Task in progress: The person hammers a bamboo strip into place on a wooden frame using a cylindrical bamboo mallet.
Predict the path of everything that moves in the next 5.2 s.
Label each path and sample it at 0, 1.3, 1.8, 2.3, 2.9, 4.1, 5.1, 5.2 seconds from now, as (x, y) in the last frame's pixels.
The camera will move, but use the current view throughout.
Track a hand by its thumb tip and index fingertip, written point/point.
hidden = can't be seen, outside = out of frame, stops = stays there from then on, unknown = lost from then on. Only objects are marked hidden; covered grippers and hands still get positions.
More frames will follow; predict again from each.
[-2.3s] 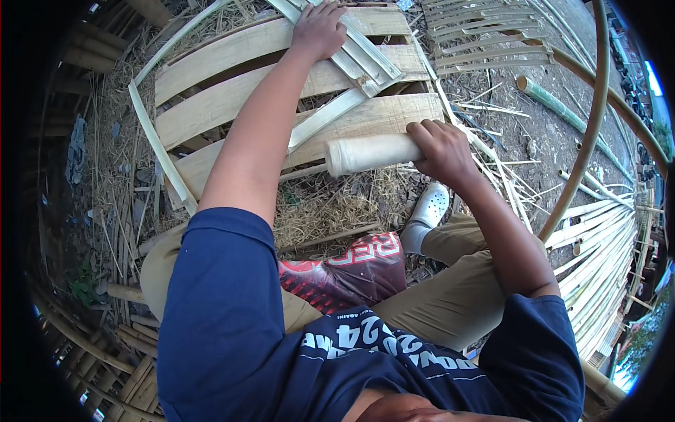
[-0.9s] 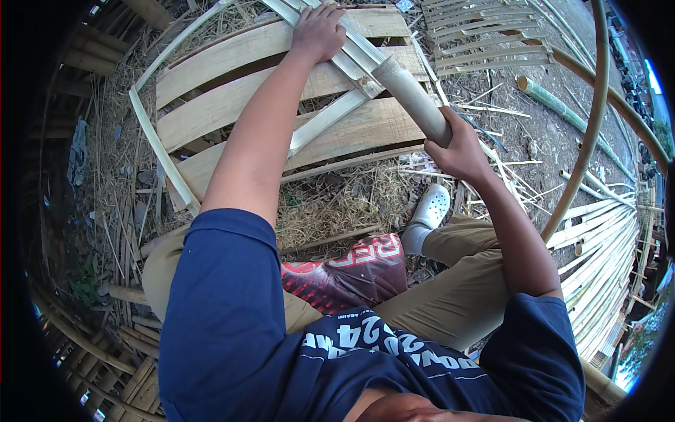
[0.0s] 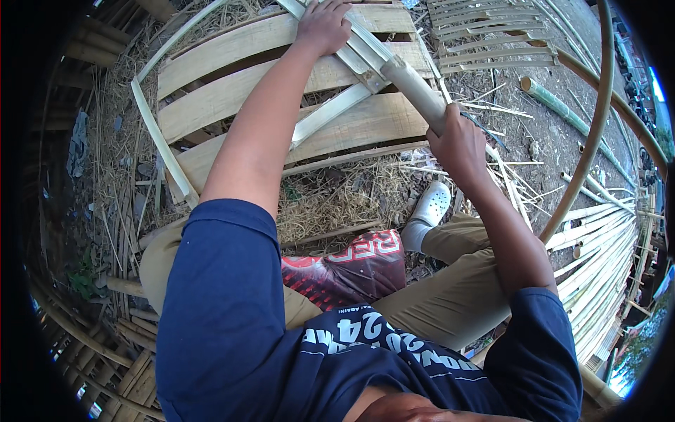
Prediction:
cylindrical bamboo mallet: (424, 102) (408, 113) (408, 100) (446, 108) (408, 110) (415, 106) (435, 124) (432, 136)
right hand: (428, 127)/(443, 118) (421, 134)/(434, 123) (425, 126)/(437, 116) (427, 124)/(443, 110) (422, 136)/(435, 115) (431, 133)/(440, 117) (457, 141)/(452, 121) (456, 146)/(450, 127)

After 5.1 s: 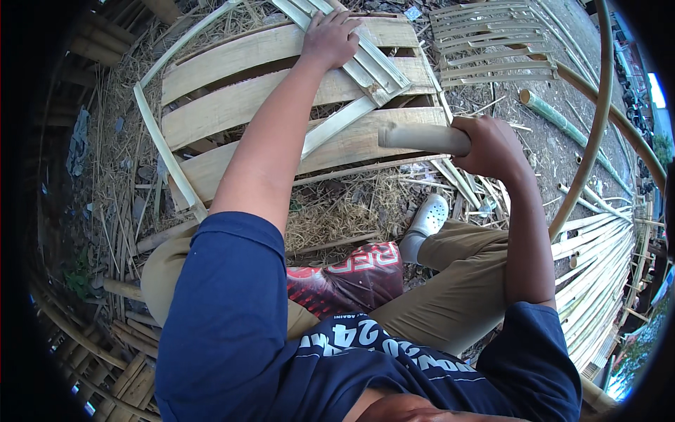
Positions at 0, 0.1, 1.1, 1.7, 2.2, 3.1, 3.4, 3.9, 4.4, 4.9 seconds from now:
cylindrical bamboo mallet: (441, 139) (438, 151) (430, 137) (432, 125) (438, 134) (457, 99) (456, 108) (440, 108) (415, 122) (410, 111)
left hand: (352, 32)/(357, 17) (352, 32)/(357, 17) (351, 32)/(356, 17) (350, 33)/(356, 18) (351, 31)/(356, 17) (348, 32)/(355, 16) (345, 36)/(351, 18) (346, 54)/(335, 28) (341, 55)/(340, 29) (343, 53)/(346, 29)
right hand: (462, 157)/(458, 136) (461, 161)/(455, 143) (445, 157)/(445, 130) (436, 157)/(445, 141) (438, 160)/(452, 148) (446, 114)/(461, 118) (446, 124)/(461, 124) (436, 136)/(450, 128) (419, 144)/(438, 134) (422, 136)/(438, 120)

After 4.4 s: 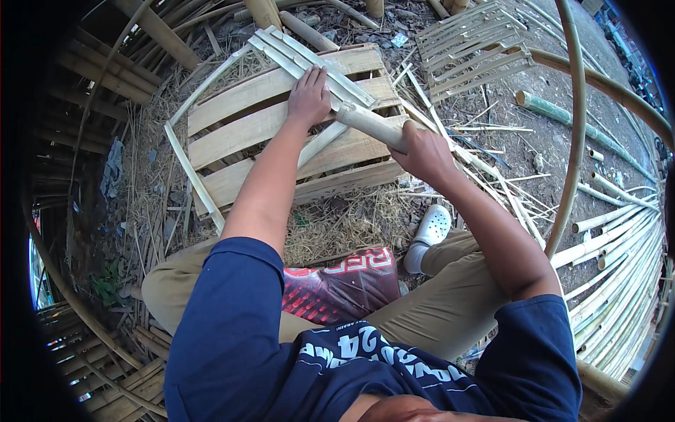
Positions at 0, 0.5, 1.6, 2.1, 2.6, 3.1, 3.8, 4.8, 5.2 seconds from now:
cylindrical bamboo mallet: (386, 132) (379, 123) (389, 129) (392, 122) (388, 128) (386, 133) (390, 133) (412, 145) (409, 126)
right hand: (393, 150)/(409, 139) (393, 143)/(404, 126) (406, 145)/(414, 133) (406, 145)/(413, 127) (406, 145)/(412, 129) (402, 152)/(410, 134) (406, 151)/(412, 132) (430, 159)/(427, 141) (424, 146)/(422, 127)

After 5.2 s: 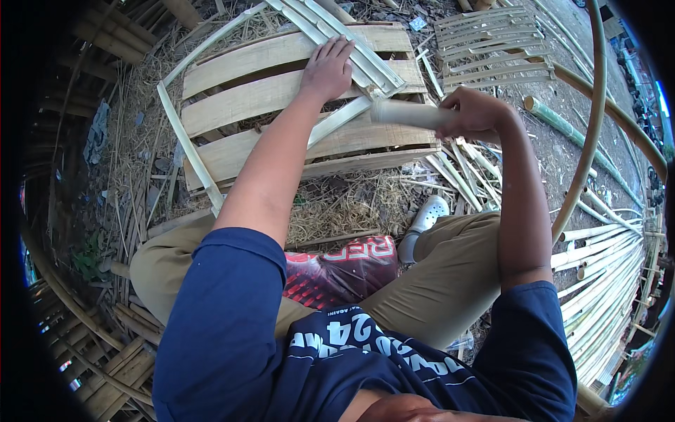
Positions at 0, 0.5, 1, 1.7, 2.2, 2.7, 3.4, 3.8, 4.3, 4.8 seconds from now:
cylindrical bamboo mallet: (432, 118) (442, 142) (430, 129) (429, 126) (442, 120) (437, 109) (420, 113) (419, 113) (436, 109) (423, 68)
right hand: (447, 142)/(444, 121) (454, 146)/(448, 129) (445, 143)/(435, 124) (439, 126)/(432, 107) (442, 132)/(440, 116) (434, 126)/(442, 116) (415, 130)/(427, 121) (414, 131)/(426, 123) (428, 126)/(442, 112) (446, 84)/(447, 70)

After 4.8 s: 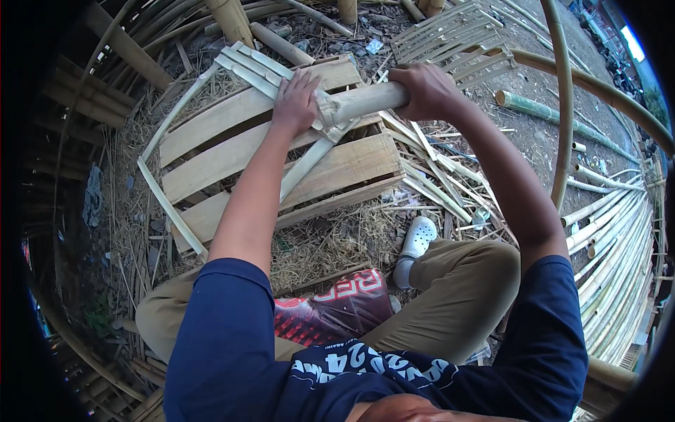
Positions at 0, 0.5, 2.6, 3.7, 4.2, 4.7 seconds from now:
cylindrical bamboo mallet: (380, 98) (386, 127) (380, 138) (375, 128) (380, 128) (396, 111)
right hand: (405, 109)/(404, 94) (401, 118)/(396, 106) (395, 133)/(391, 122) (394, 134)/(397, 123) (399, 131)/(399, 120) (409, 125)/(410, 111)

